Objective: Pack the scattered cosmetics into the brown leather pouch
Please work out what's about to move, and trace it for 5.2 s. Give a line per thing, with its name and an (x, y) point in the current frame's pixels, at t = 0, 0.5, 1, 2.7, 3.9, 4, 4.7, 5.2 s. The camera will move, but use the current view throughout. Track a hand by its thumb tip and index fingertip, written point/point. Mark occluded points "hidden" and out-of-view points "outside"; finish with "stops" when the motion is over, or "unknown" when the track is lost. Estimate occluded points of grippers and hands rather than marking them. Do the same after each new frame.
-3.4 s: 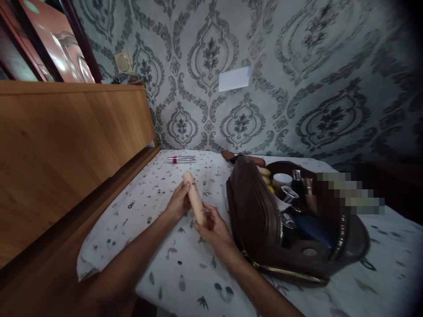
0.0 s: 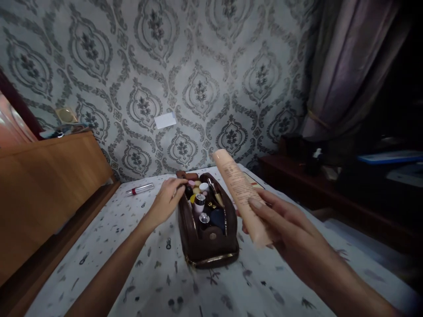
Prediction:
peach cosmetic tube: (242, 197) (235, 197) (230, 196) (197, 179) (203, 181) (201, 182) (198, 184) (199, 185)
left hand: (186, 185)/(190, 181) (192, 196)/(196, 189) (199, 200)/(204, 197) (205, 173)/(195, 163) (201, 174)/(204, 170) (201, 175)/(203, 172) (197, 179)/(204, 175) (193, 178)/(201, 173)
right hand: (246, 197)/(233, 187) (239, 198)/(229, 189) (232, 197)/(226, 185) unknown

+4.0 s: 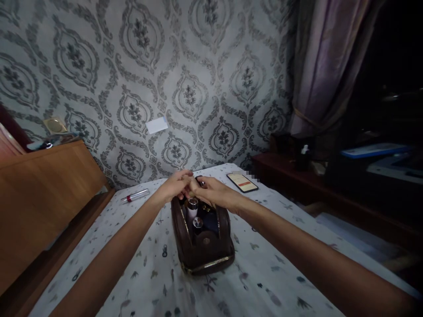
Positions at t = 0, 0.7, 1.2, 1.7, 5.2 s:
peach cosmetic tube: (193, 186) (190, 188) (190, 190) hidden (183, 184)
left hand: (192, 180)/(195, 176) (189, 183)/(195, 179) (185, 183)/(192, 177) (181, 180)/(188, 177) (182, 189)/(188, 176)

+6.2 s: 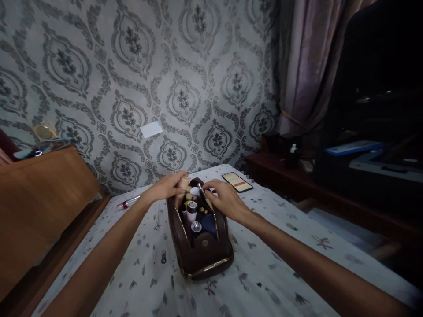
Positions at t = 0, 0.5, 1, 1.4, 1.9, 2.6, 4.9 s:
peach cosmetic tube: (182, 189) (179, 194) (184, 196) (187, 198) stops
right hand: (207, 191)/(201, 190) (208, 192)/(202, 192) (193, 208)/(193, 209) (193, 214)/(192, 212) (195, 213)/(193, 211) (191, 215)/(192, 215) (190, 224)/(193, 210)

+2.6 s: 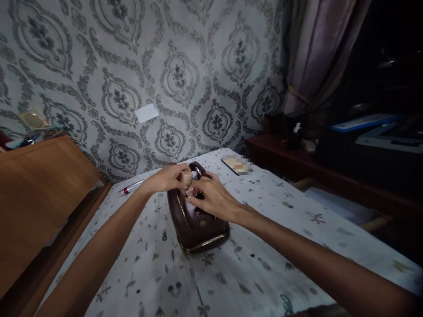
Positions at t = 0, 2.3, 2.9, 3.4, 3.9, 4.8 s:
peach cosmetic tube: (186, 181) (185, 181) (179, 184) (181, 186) (178, 188) (178, 188)
left hand: (189, 185)/(192, 176) (190, 187)/(185, 186) (183, 188)/(186, 184) (187, 192)/(181, 188) (182, 191)/(175, 189) (181, 190)/(180, 189)
right hand: (188, 196)/(190, 196) (188, 205)/(191, 192) (191, 213)/(192, 205) (190, 214)/(195, 209) (190, 192)/(187, 191) (182, 195)/(178, 194)

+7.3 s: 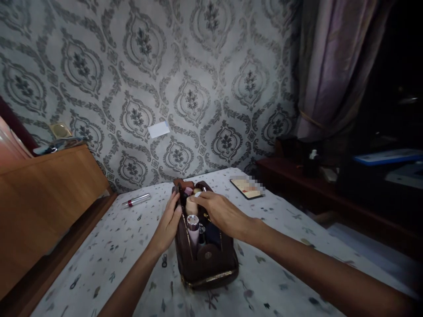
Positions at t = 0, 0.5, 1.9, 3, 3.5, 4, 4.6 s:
left hand: (181, 204)/(182, 192) (178, 204)/(179, 192) (177, 206)/(178, 193) (186, 207)/(189, 196) (187, 201)/(188, 199) (190, 203)/(192, 198) (188, 203)/(193, 196)
right hand: (209, 208)/(189, 203) (206, 207)/(187, 202) (189, 204)/(184, 205) (190, 215)/(186, 205) (193, 218)/(189, 196) stops

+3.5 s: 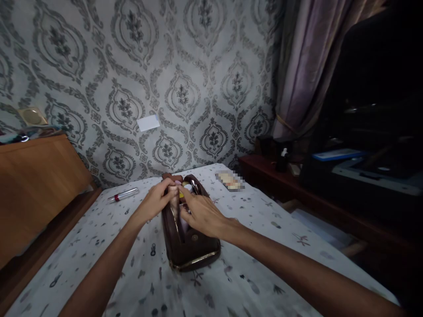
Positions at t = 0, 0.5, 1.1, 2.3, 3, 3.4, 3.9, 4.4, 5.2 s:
peach cosmetic tube: (174, 197) (177, 195) (177, 194) (179, 194) stops
left hand: (177, 191)/(178, 190) (180, 193)/(182, 189) (179, 193)/(183, 187) (173, 188)/(180, 181) (161, 191)/(167, 184) (159, 195)/(164, 187) (151, 204)/(156, 195) (123, 213)/(124, 204) (120, 196)/(120, 193)
right hand: (183, 207)/(180, 187) (184, 206)/(180, 191) (183, 207)/(178, 192) (183, 201)/(178, 198) (185, 194)/(177, 188) (186, 195)/(178, 189) (189, 196)/(181, 194) (143, 278)/(129, 274) (131, 262)/(132, 263)

